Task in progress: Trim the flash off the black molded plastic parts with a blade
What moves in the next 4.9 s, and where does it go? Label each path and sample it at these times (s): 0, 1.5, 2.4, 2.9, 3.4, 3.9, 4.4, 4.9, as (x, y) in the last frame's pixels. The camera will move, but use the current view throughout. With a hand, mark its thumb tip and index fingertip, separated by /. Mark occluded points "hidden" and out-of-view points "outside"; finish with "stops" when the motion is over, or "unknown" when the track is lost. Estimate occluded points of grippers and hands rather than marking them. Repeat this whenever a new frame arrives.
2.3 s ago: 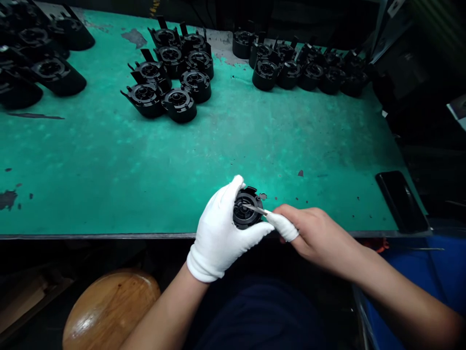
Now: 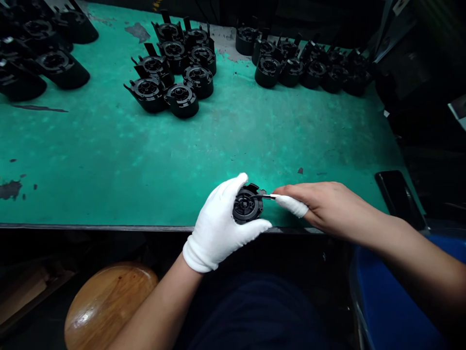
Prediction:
small metal trimming knife: (270, 196) (268, 206) (274, 202) (271, 210) (265, 174) (275, 201) (273, 210) (278, 206)
left hand: (269, 226)/(247, 178) (266, 220)/(244, 179) (272, 216)/(245, 179) (272, 217)/(245, 185) (268, 250)/(238, 208) (265, 218)/(245, 177) (267, 219)/(246, 180) (270, 219)/(244, 185)
right hand: (287, 204)/(272, 199) (283, 225)/(266, 218) (298, 216)/(275, 203) (294, 224)/(273, 215) (278, 197)/(262, 185) (298, 216)/(276, 198) (298, 229)/(274, 209) (291, 220)/(273, 207)

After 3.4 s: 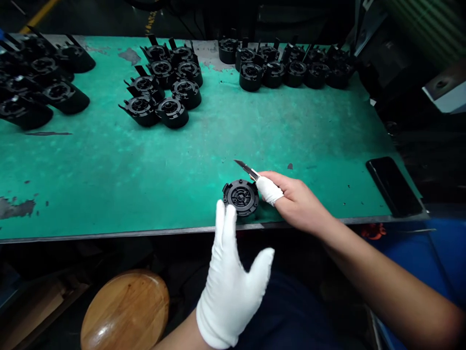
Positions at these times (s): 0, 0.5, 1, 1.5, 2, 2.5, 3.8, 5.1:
black round molded plastic part: (240, 198) (241, 198) (241, 199) (243, 200) (242, 202) (243, 200) (233, 192) (239, 202)
small metal trimming knife: (252, 173) (266, 198) (265, 207) (268, 202) (261, 201) (268, 199) (257, 193) (257, 213)
left hand: (260, 245)/(228, 206) (256, 214)/(234, 177) (258, 215)/(236, 180) (261, 215)/(234, 185) (260, 215)/(234, 186) (262, 212)/(236, 188) (244, 212)/(237, 172) (257, 216)/(232, 183)
right hand: (266, 193)/(250, 183) (289, 211)/(268, 195) (290, 223)/(266, 206) (281, 215)/(263, 203) (284, 208)/(267, 196) (284, 210)/(269, 198) (278, 196)/(262, 190) (285, 227)/(259, 213)

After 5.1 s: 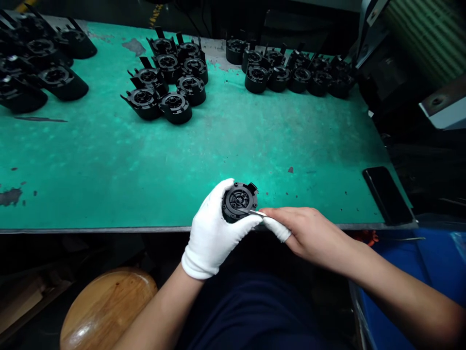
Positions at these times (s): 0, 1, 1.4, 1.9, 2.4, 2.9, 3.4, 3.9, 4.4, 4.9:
black round molded plastic part: (240, 201) (225, 190) (233, 198) (234, 197) (236, 197) (237, 196) (237, 197) (238, 196) (233, 202) (236, 202)
small metal trimming knife: (257, 213) (270, 198) (258, 197) (255, 192) (254, 190) (253, 188) (253, 193) (253, 188) (257, 208) (253, 211)
left hand: (258, 216)/(234, 182) (241, 203)/(204, 161) (248, 211)/(229, 167) (250, 210)/(230, 169) (250, 208)/(231, 170) (252, 206)/(230, 172) (252, 205)/(230, 172) (252, 205)/(229, 172) (250, 213)/(229, 172) (250, 216)/(244, 174)
right hand: (284, 229)/(258, 214) (285, 206)/(269, 198) (271, 201)/(258, 194) (270, 196)/(256, 189) (274, 196)/(258, 187) (271, 196)/(257, 186) (273, 202)/(256, 189) (271, 197)/(258, 187) (283, 217)/(255, 205) (280, 217)/(253, 210)

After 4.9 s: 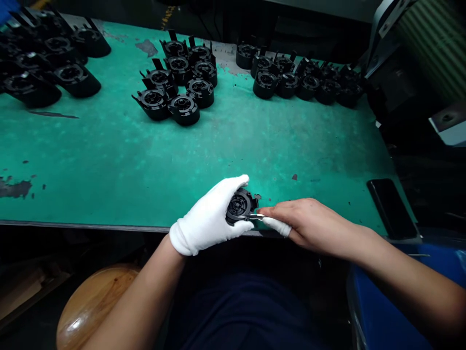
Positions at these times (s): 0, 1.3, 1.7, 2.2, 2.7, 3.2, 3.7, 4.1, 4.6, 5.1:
black round molded plastic part: (240, 207) (233, 206) (237, 210) (221, 206) (225, 204) (225, 205) (226, 211) (229, 209) (228, 210) (234, 239)
small metal trimming knife: (256, 217) hidden (282, 250) (285, 207) (262, 189) (257, 198) (255, 210) (256, 210) (255, 206) (267, 235)
left hand: (253, 222)/(249, 179) (251, 218)/(225, 184) (251, 216)/(227, 188) (224, 221)/(216, 180) (236, 215)/(218, 175) (235, 218)/(221, 176) (238, 232)/(231, 180) (249, 222)/(231, 183) (249, 222)/(231, 183) (235, 208)/(231, 186)

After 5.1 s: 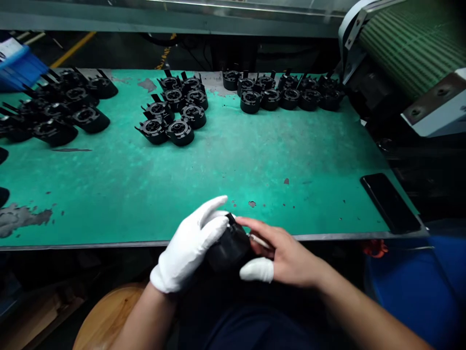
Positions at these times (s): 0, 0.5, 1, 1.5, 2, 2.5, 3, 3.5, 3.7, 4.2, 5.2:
black round molded plastic part: (229, 247) (230, 249) (227, 249) (227, 253) (224, 248) (237, 267) (220, 252) stops
small metal trimming knife: (259, 241) (261, 249) (245, 247) (241, 242) (274, 240) (255, 244) (237, 247) stops
left hand: (226, 217)/(225, 198) (232, 249)/(230, 234) (229, 249)/(225, 238) (231, 255)/(227, 241) (228, 247)/(225, 238) (242, 292)/(219, 229) (228, 253)/(219, 229) (229, 257)/(224, 237) (229, 258)/(224, 239) (231, 254)/(224, 240) (228, 257)/(226, 249)
right hand: (247, 267)/(238, 222) (253, 264)/(246, 247) (251, 248)/(249, 265) (246, 244)/(247, 267) (259, 247)/(258, 264) (235, 257)/(224, 259) (246, 252)/(243, 276) (242, 247)/(232, 261) (242, 246)/(233, 262) stops

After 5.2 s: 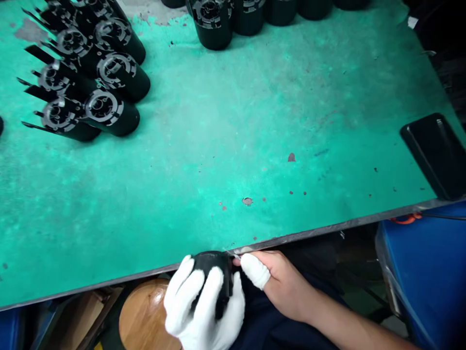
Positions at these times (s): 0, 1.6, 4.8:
black round molded plastic part: (213, 279) (10, 162) (8, 119)
left hand: (229, 270)/(222, 276) (8, 149)/outside unknown

